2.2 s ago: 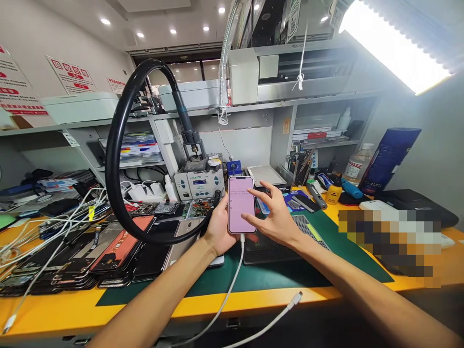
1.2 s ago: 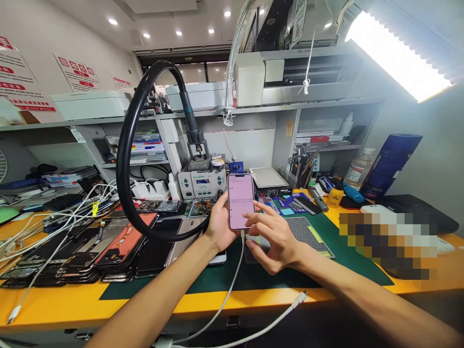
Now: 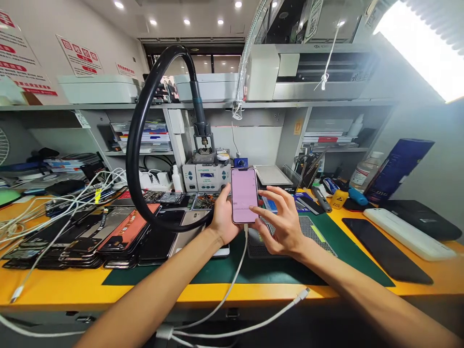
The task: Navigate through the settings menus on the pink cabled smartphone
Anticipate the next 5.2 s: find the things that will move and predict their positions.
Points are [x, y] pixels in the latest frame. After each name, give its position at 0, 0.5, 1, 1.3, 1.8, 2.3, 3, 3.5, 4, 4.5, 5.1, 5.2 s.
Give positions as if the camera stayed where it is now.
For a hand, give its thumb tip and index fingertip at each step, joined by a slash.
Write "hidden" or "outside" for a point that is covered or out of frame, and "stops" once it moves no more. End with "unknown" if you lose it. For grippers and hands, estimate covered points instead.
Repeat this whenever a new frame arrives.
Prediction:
right hand: [259, 222]/[251, 210] [260, 218]/[253, 203] [261, 223]/[255, 218] [259, 229]/[248, 212] [258, 224]/[248, 211] [261, 224]/[260, 224] [258, 219]/[251, 204] [260, 215]/[253, 198] [260, 210]/[259, 188] [263, 210]/[257, 194] [259, 227]/[250, 224] [259, 225]/[250, 221]

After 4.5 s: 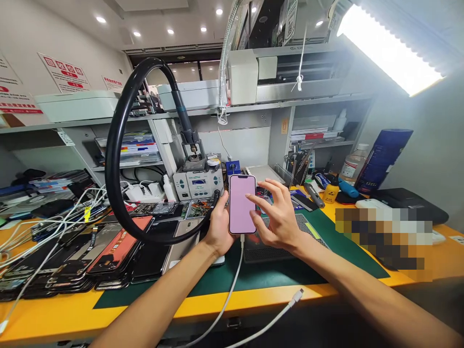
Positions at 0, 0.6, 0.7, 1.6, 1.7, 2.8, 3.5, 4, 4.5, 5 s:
right hand: [254, 213]/[246, 197] [250, 231]/[241, 229] [251, 229]/[242, 226] [257, 218]/[246, 213] [257, 219]/[246, 214] [257, 212]/[249, 195] [254, 220]/[244, 206] [251, 232]/[243, 229] [247, 211]/[243, 208] [254, 196]/[254, 179]

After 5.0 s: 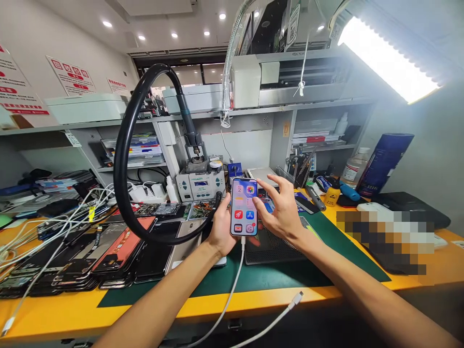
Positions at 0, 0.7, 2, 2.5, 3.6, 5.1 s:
left hand: [232, 195]/[257, 197] [233, 196]/[259, 202] [230, 194]/[251, 192] stops
right hand: [256, 198]/[256, 181] [264, 195]/[254, 185] [247, 224]/[240, 202] [248, 223]/[241, 203] [245, 220]/[241, 205] [247, 199]/[244, 207]

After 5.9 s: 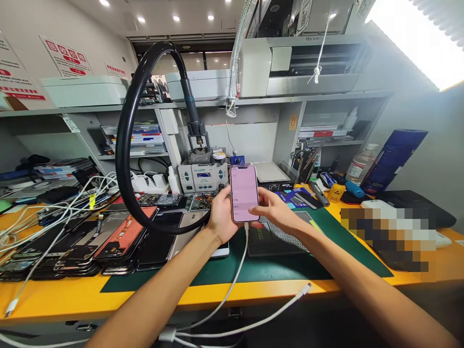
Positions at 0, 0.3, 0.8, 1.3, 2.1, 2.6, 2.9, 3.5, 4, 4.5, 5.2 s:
right hand: [250, 210]/[246, 199] [245, 215]/[243, 196] [248, 208]/[244, 196] [249, 212]/[245, 198] [244, 197]/[244, 199] [249, 195]/[255, 175] [251, 194]/[250, 184] [255, 195]/[248, 191] [255, 197]/[246, 193] stops

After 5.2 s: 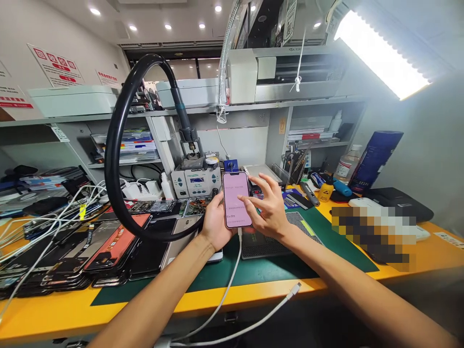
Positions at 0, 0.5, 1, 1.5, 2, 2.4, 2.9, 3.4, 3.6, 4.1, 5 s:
right hand: [247, 202]/[238, 199] [247, 203]/[238, 198] [247, 202]/[238, 198] [247, 202]/[238, 198] [241, 210]/[231, 202] [237, 214]/[228, 202] [235, 214]/[226, 202] [234, 212]/[236, 189] [241, 204]/[238, 191] [240, 222]/[233, 199] [243, 224]/[234, 203]

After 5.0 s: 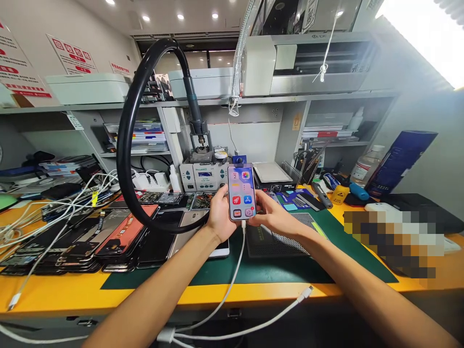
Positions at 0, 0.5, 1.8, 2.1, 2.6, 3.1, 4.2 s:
right hand: [252, 221]/[244, 199] [247, 201]/[247, 202] [249, 189]/[251, 205] [250, 187]/[253, 206] [254, 188]/[250, 202] [252, 189]/[248, 202] [253, 225]/[245, 205]

